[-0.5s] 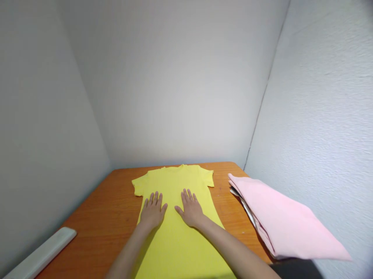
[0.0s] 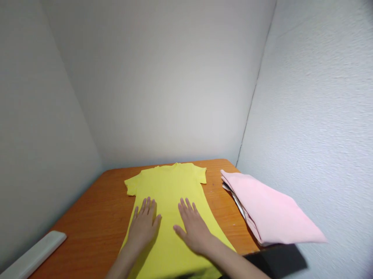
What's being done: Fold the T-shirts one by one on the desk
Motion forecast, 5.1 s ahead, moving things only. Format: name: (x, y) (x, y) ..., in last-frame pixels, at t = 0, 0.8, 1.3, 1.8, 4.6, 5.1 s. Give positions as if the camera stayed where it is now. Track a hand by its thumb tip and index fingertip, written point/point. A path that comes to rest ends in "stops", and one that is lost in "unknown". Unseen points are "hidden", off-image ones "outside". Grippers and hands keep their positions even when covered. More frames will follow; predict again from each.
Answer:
yellow T-shirt: (169, 209) (169, 209) (169, 209) (169, 209) hidden (165, 218)
left hand: (159, 215)/(154, 202) (162, 237)/(157, 219) (161, 237)/(156, 221) outside/(225, 273) unknown
right hand: (177, 225)/(180, 203) (205, 251)/(207, 225) (206, 250)/(207, 226) (229, 241)/(232, 240) unknown

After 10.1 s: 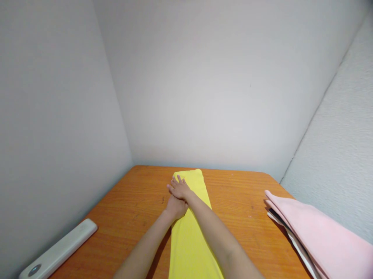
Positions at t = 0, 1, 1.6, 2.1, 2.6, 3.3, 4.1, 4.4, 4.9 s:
yellow T-shirt: (190, 229) (195, 260) (195, 260) outside outside (196, 241) (224, 262) outside outside
left hand: (188, 201)/(189, 187) (174, 242)/(179, 227) outside outside (166, 242)/(167, 228) (189, 244)/(187, 223) (210, 214)/(199, 205) (323, 192)/(293, 182) unknown
right hand: (168, 186)/(170, 181) outside/(210, 257) outside outside outside/(248, 277) (198, 257)/(206, 231) outside outside outside

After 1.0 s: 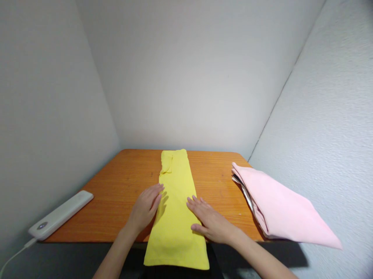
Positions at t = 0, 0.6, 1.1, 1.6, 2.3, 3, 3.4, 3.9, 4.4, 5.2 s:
yellow T-shirt: (176, 205) (176, 205) (177, 209) (178, 217) (178, 197) (195, 201) (285, 177) (283, 188) (281, 197) (279, 187)
pink T-shirt: (280, 208) (280, 208) (280, 208) (280, 208) (280, 208) (280, 208) (280, 208) (280, 208) (280, 208) (310, 212)
left hand: (160, 196)/(165, 187) (146, 236)/(167, 232) (145, 266)/(152, 250) (154, 189)/(155, 183) (173, 199)/(171, 187) (188, 175)/(181, 173) (258, 152)/(245, 150) unknown
right hand: (192, 227)/(187, 203) (208, 256)/(195, 214) (208, 249)/(197, 236) (210, 212)/(208, 204) (179, 205)/(185, 191) (219, 213)/(222, 212) (336, 192)/(347, 191) (288, 202)/(282, 188) (243, 253)/(232, 231) (285, 213)/(279, 197)

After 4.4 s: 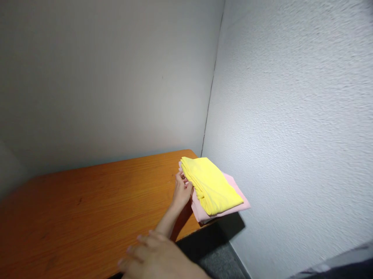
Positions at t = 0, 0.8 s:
yellow T-shirt: (211, 184) (208, 177)
pink T-shirt: (233, 198) (229, 191)
left hand: (190, 183)/(184, 173) (182, 193)/(180, 189)
right hand: (151, 271)/(146, 248) (211, 200)/(209, 186)

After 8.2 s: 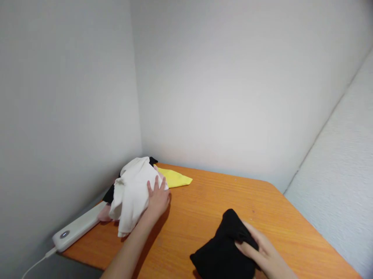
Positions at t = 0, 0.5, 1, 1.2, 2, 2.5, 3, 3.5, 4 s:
yellow T-shirt: (174, 178) (168, 172) (166, 167) (169, 170) stops
white T-shirt: (135, 192) (136, 182) (140, 179) (141, 185) stops
black T-shirt with heart print: (226, 252) (250, 235) (272, 220) (253, 213) (253, 260) outside outside (232, 208) (241, 234)
left hand: (170, 195)/(173, 192) (168, 176)/(165, 172) (171, 176)/(170, 177) (180, 180)/(178, 181) unknown

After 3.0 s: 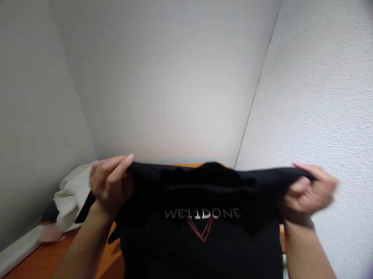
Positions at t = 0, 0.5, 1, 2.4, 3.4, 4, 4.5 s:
black T-shirt with heart print: (201, 225) (186, 190) (192, 208) (192, 208) (192, 208) (192, 208) (196, 217)
left hand: (137, 163)/(138, 151) (164, 183)/(165, 179) (170, 204)/(168, 193) (172, 186)/(175, 181) (186, 195)/(185, 186) (253, 261)/(245, 240) (245, 261)/(248, 251)
right hand: (280, 165)/(273, 153) (207, 183)/(207, 179) (207, 209)/(208, 195) (156, 257)/(146, 232) (205, 200)/(210, 187) (214, 178)/(216, 177) (219, 182)/(224, 185)

